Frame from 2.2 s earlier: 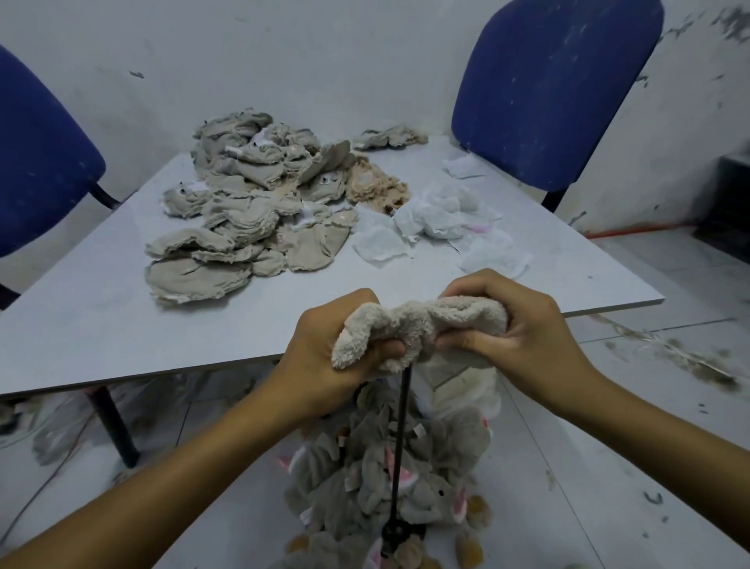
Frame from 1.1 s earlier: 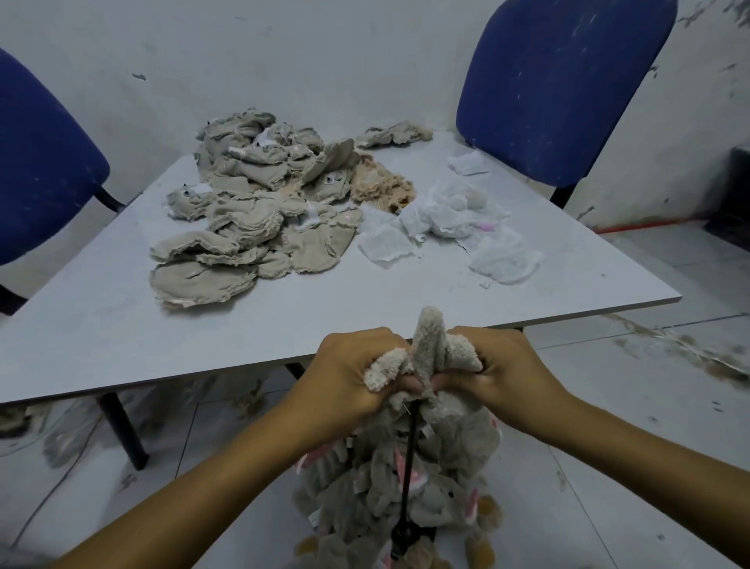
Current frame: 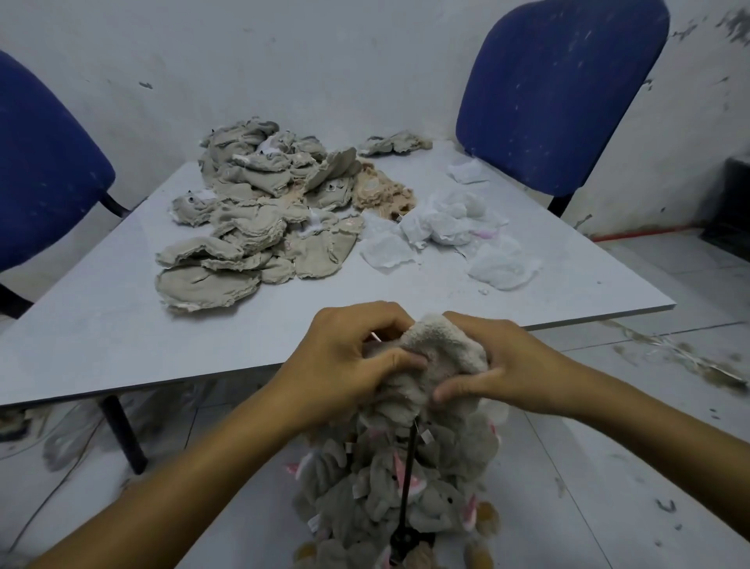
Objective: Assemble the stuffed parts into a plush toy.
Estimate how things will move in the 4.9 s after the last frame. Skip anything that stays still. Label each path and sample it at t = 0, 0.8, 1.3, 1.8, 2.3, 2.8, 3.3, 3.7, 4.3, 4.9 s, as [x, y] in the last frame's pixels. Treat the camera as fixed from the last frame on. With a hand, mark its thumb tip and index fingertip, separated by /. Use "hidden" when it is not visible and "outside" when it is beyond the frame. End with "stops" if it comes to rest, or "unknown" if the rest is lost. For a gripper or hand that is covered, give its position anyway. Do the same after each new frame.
grey plush elephant with pink hat: [427, 366] [425, 355] [427, 364] [410, 362] [397, 349] [410, 370] [419, 358] [418, 303] [414, 295] [413, 294]
small white filling pouch: [504, 264] [504, 264] [504, 264] [504, 264] [504, 264] [504, 264] [504, 264] [492, 262] [482, 260] [489, 228]
left hand: [428, 358]/[423, 338] [419, 345]/[420, 335] [431, 360]/[417, 356] [429, 369]/[434, 318] [399, 337]/[395, 318] [418, 386]/[392, 377] [431, 357]/[431, 335] [409, 271]/[402, 266] [406, 289]/[407, 275] [403, 276]/[403, 272]
right hand: [425, 396]/[418, 352] [426, 358]/[434, 360] [439, 374]/[454, 368] [416, 366]/[422, 293] [431, 368]/[420, 327] [423, 380]/[427, 362] [429, 369]/[444, 365] [448, 276]/[436, 244] [486, 270]/[484, 234] [484, 208]/[493, 207]

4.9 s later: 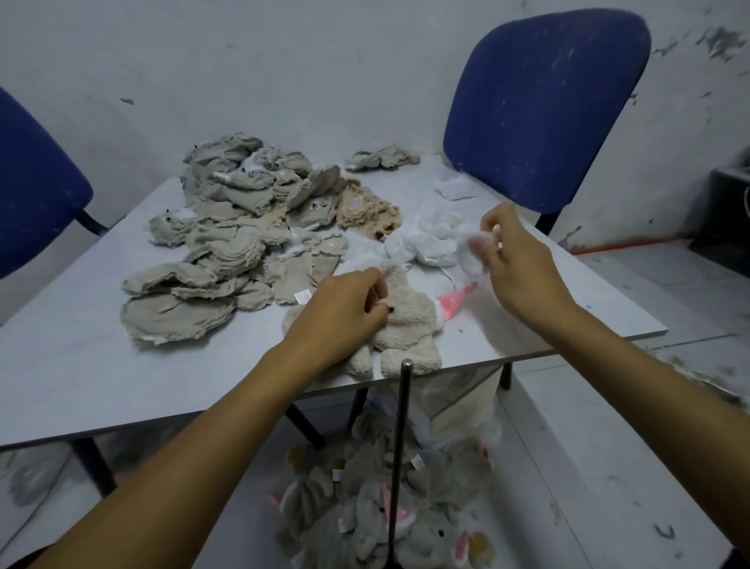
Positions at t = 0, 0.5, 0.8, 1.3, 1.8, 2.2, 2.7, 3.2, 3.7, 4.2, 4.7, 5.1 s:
grey plush elephant with pink hat: [396, 323] [371, 346] [371, 346] [378, 345] [383, 345] [385, 342] [371, 339] [386, 339] [379, 336] [377, 339] [371, 343] [365, 342]
small white filling pouch: [475, 252] [407, 301] [402, 312] [409, 317] [415, 315] [416, 310] [382, 320] [401, 311] [382, 321] hidden hidden hidden
left hand: [386, 303]/[385, 299] [385, 308]/[398, 300] [379, 303]/[381, 290] [389, 297]/[385, 290] [392, 293]/[387, 288] [391, 290]/[386, 285] [377, 289]/[372, 285] [397, 301]/[381, 281] [376, 303]/[392, 275] [374, 305]/[390, 275] [369, 303]/[377, 275] [365, 304]/[382, 277]
right hand: [468, 232]/[477, 231] [399, 310]/[394, 286] [383, 321]/[390, 302] [390, 308]/[390, 311] [401, 316]/[399, 299] [417, 309]/[416, 290] [398, 337]/[384, 303] [420, 304]/[419, 272] [395, 309]/[382, 284] [393, 312]/[379, 287] [384, 314]/[371, 293] [381, 315]/[370, 292]

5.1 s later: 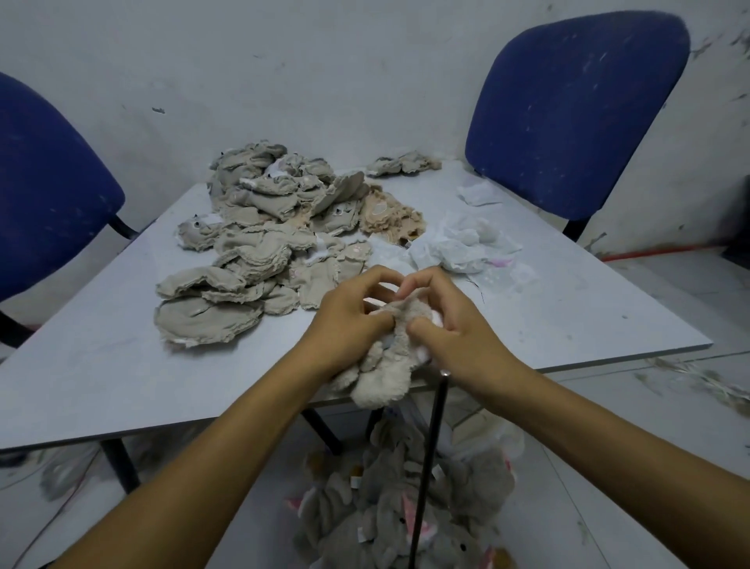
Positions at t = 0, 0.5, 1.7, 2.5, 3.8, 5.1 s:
grey plush elephant with pink hat: [393, 350] [402, 347] [390, 349] [382, 356] [401, 402] [411, 405]
left hand: [393, 311]/[411, 284] [396, 316]/[425, 289] [401, 307]/[417, 289] [386, 304]/[411, 278] [407, 355]/[402, 349] [409, 376]/[408, 361]
right hand: [410, 322]/[399, 299] [411, 318]/[407, 277] [411, 316]/[408, 281] [409, 312]/[398, 265] [403, 349]/[390, 299] [429, 380]/[443, 385]

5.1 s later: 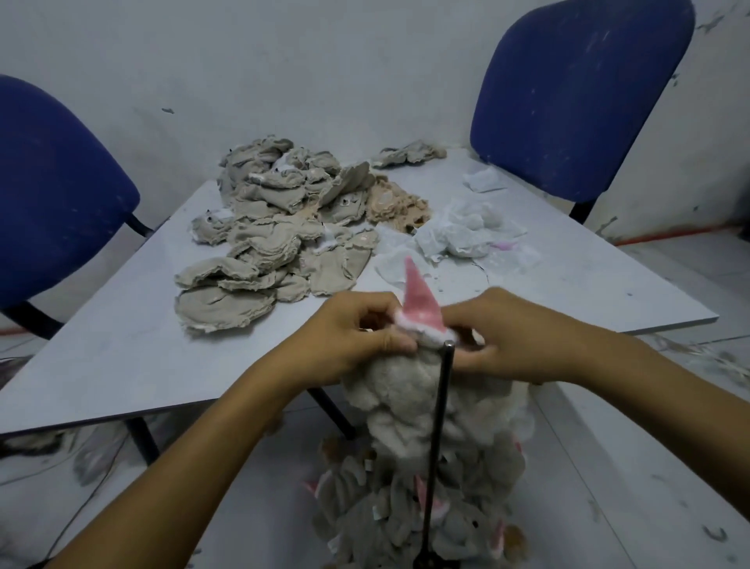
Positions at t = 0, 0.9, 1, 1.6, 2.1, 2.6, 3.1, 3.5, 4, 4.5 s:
grey plush elephant with pink hat: [420, 381] [523, 500] stops
grey plush elephant shell: [336, 260] [334, 260] [344, 268] [406, 252] [398, 290] [392, 348] [409, 352] [403, 337] [433, 305] [452, 367]
left hand: [417, 352]/[415, 338] [360, 300]/[346, 280] [355, 291]/[353, 279] [373, 258]/[377, 252] [372, 295]/[351, 234] [381, 287]/[358, 246] [410, 322]/[412, 315] [419, 307]/[401, 335] [425, 315]/[410, 303] [430, 388]/[418, 388]
right hand: [436, 356]/[449, 359] [421, 349]/[423, 354] [421, 343]/[419, 348] [426, 266]/[420, 272] [419, 301]/[440, 265] [399, 326]/[361, 293] [415, 306]/[411, 310] [408, 325]/[430, 333] [441, 322]/[444, 303] [451, 394]/[471, 381]

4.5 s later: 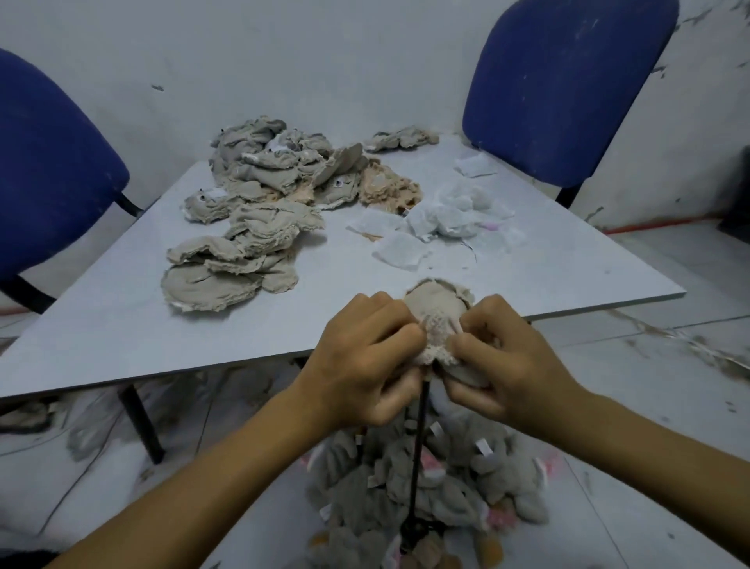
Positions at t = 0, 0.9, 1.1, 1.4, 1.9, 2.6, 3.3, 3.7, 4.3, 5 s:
grey plush elephant shell: [438, 323] [436, 261] [433, 262] [430, 278] [440, 280] [439, 285] [435, 327] [434, 340] [440, 347] [460, 225]
left hand: [419, 349]/[408, 348] [421, 257]/[406, 255] [432, 263]/[411, 264] [416, 277]/[407, 272] [440, 285]/[424, 285] [434, 294]/[422, 292] [405, 343]/[395, 362] [414, 391]/[408, 390] [413, 390]/[408, 391] [431, 254]/[423, 252]
right hand: [437, 356]/[456, 343] [444, 249]/[465, 263] [438, 253]/[463, 264] [437, 281]/[447, 287] [434, 265]/[453, 278] [435, 275]/[464, 285] [440, 338]/[452, 342] [441, 362]/[441, 355] [434, 394]/[423, 377] [447, 273]/[451, 262]

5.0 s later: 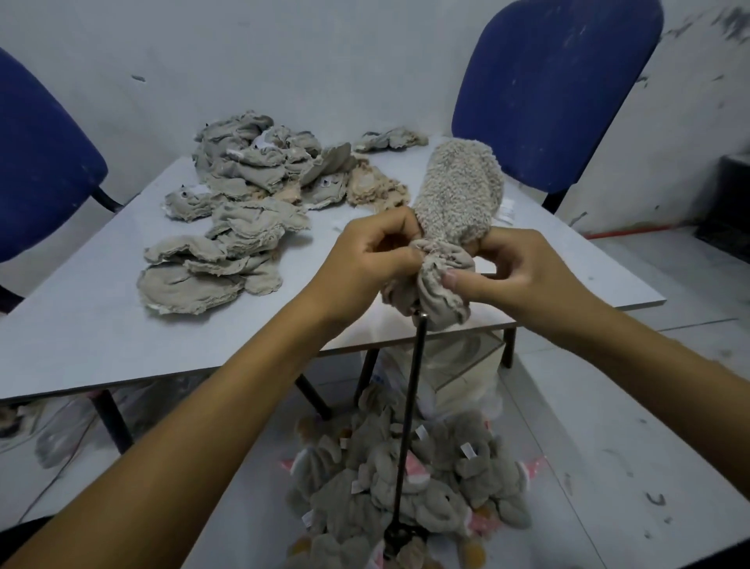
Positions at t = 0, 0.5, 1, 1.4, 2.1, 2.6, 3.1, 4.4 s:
grey plush elephant shell: [448, 232] [419, 256] [400, 278] [399, 284] [409, 283] [396, 272] [393, 278] [385, 278]
left hand: [418, 261]/[409, 259] [436, 299]/[410, 285] [389, 277]/[383, 279] [413, 293]/[396, 296] [416, 311]/[402, 300] [391, 272]/[382, 275] [395, 310]/[391, 267] [378, 274]/[381, 233]
right hand: [434, 281]/[438, 269] [435, 270]/[437, 277] [400, 287]/[415, 298] [411, 279]/[424, 290] [414, 278]/[427, 290] [395, 278]/[406, 291] [405, 277]/[436, 286] [425, 209]/[429, 212]

